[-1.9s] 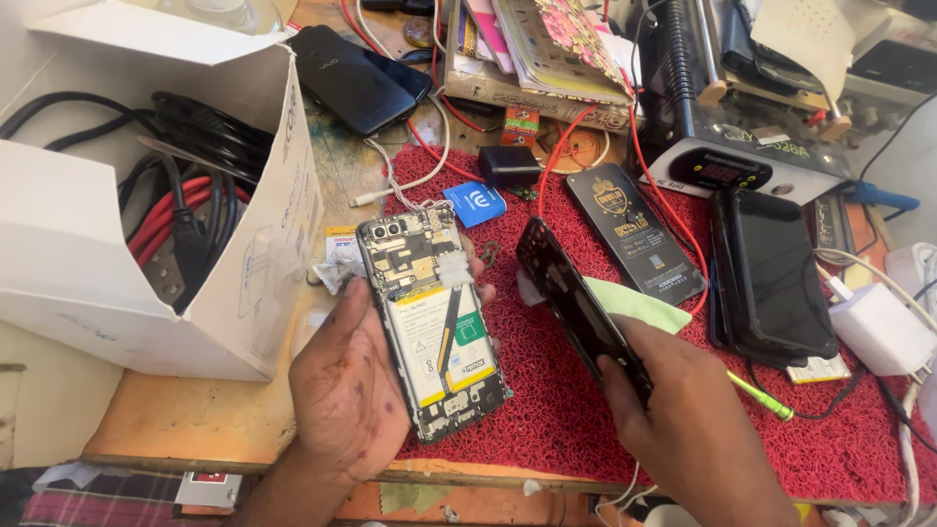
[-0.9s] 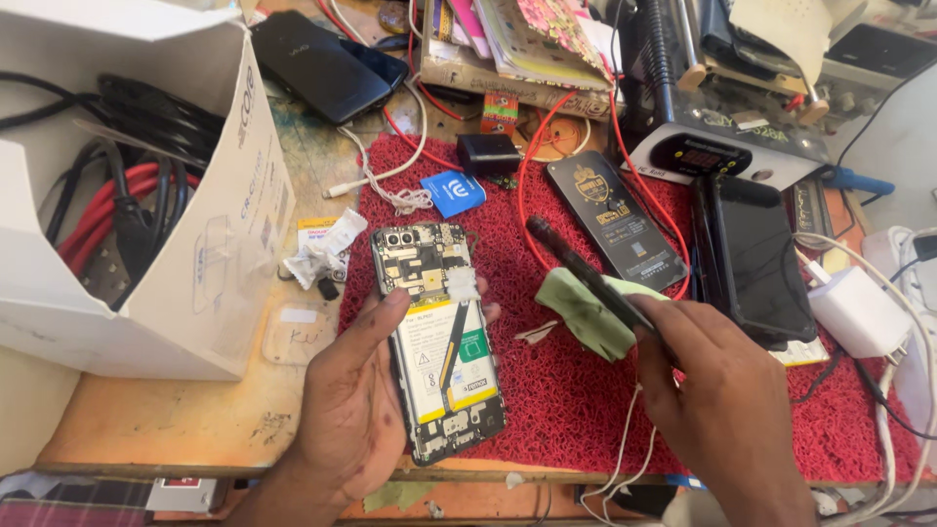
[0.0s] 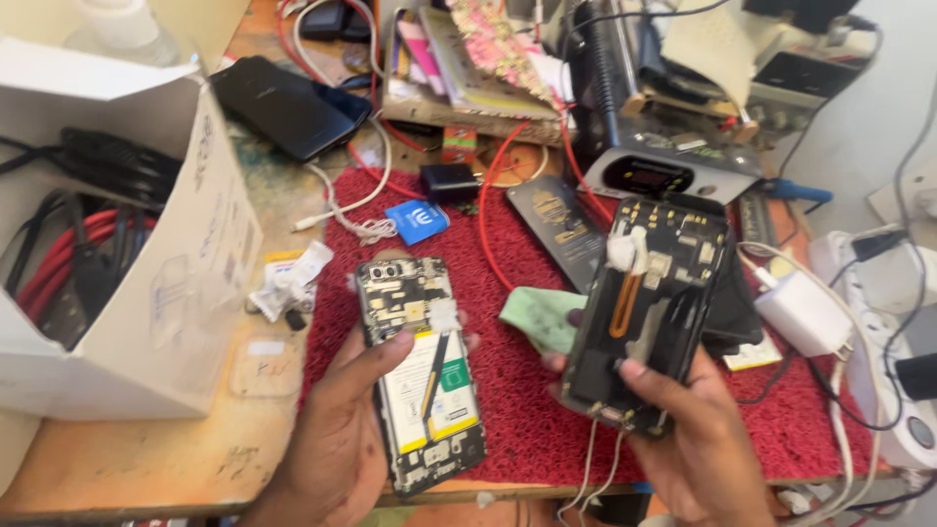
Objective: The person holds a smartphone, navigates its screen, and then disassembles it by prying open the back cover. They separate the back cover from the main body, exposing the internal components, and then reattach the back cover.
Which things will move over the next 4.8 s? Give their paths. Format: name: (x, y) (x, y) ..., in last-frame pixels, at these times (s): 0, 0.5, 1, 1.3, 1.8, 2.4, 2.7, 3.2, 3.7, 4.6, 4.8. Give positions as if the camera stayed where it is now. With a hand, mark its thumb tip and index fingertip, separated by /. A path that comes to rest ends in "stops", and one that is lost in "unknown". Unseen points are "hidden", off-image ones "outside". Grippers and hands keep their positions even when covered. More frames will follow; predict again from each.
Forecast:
opened smartphone body with exposed battery: (420, 372) (438, 365) (423, 382) (428, 380) (416, 381) (423, 405) stops
black phone back cover: (644, 315) (594, 306) (520, 344) (496, 348) (485, 355) (614, 364) (613, 366) (566, 380) (645, 373) (642, 306) (642, 306)
left hand: (398, 337)/(431, 301) (346, 336)/(431, 288) (328, 358)/(422, 294) (351, 355)/(437, 316) (344, 358)/(421, 311) (342, 347)/(462, 331) (338, 354)/(447, 325) (334, 361)/(449, 335) (336, 360)/(433, 321) stops
right hand: (636, 364)/(619, 313) (568, 365)/(594, 298) (471, 412)/(553, 328) (459, 416)/(547, 333) (449, 423)/(533, 337) (645, 385)/(595, 357) (625, 406)/(620, 385) (560, 415)/(633, 360) (647, 399)/(715, 352) (569, 345)/(565, 327) (565, 344)/(566, 327)

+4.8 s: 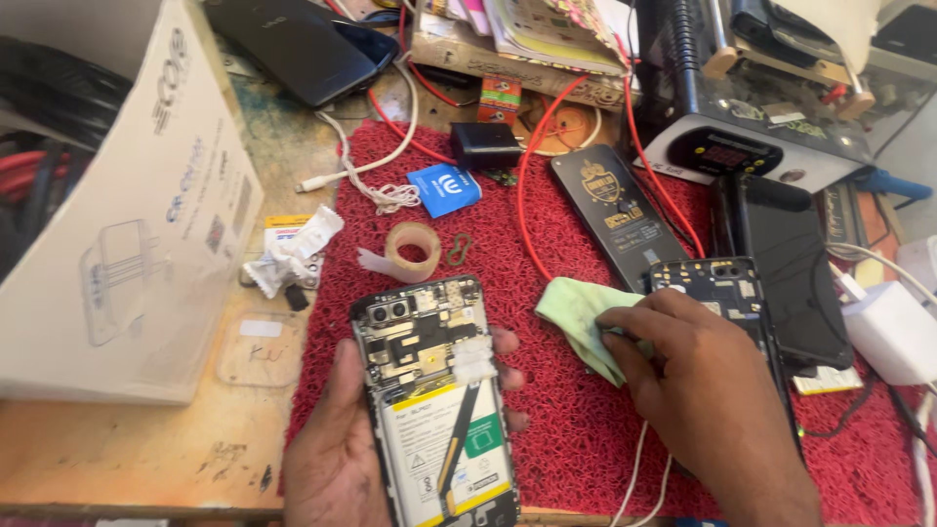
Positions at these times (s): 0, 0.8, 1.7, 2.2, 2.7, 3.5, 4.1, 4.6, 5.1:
opened smartphone body with exposed battery: (436, 407) (448, 411) (455, 401) (454, 400) (453, 399) (466, 418) (472, 416) (471, 412) (471, 407)
left hand: (340, 342)/(461, 308) (345, 342)/(464, 312) (379, 470)/(378, 256) (382, 457)/(399, 267) (383, 452)/(400, 268) (349, 365)/(488, 316) (365, 348)/(503, 334) (384, 341)/(482, 319) (378, 339)/(490, 331)
right hand: (610, 343)/(612, 323) (609, 334)/(613, 320) (529, 429)/(524, 402) (490, 444)/(488, 421) (482, 442)/(481, 423) (574, 409)/(564, 402) (541, 422)/(532, 397) (487, 417)/(490, 383) (521, 420)/(534, 399)

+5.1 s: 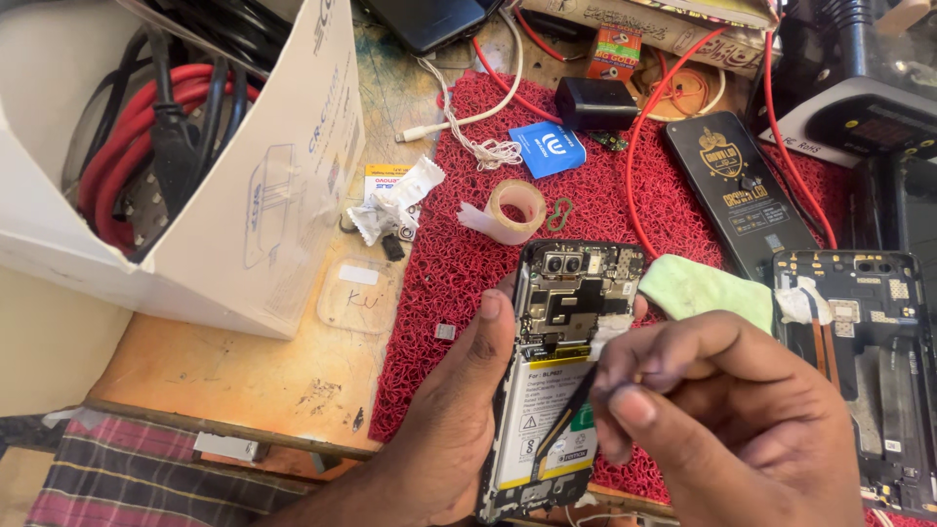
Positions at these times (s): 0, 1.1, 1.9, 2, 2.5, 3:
opened smartphone body with exposed battery: (561, 381) (566, 381) (595, 343) (618, 334) (613, 369) (568, 355)
left hand: (486, 296)/(601, 303) (497, 296)/(594, 285) (551, 279)/(610, 244) (576, 328)/(616, 297) (487, 464)/(484, 429) (535, 422)/(538, 369)
right hand: (632, 402)/(651, 382) (606, 379)/(623, 363) (695, 430)/(719, 427) (717, 403)/(731, 395) (730, 390)/(715, 369) (616, 412)/(589, 391)

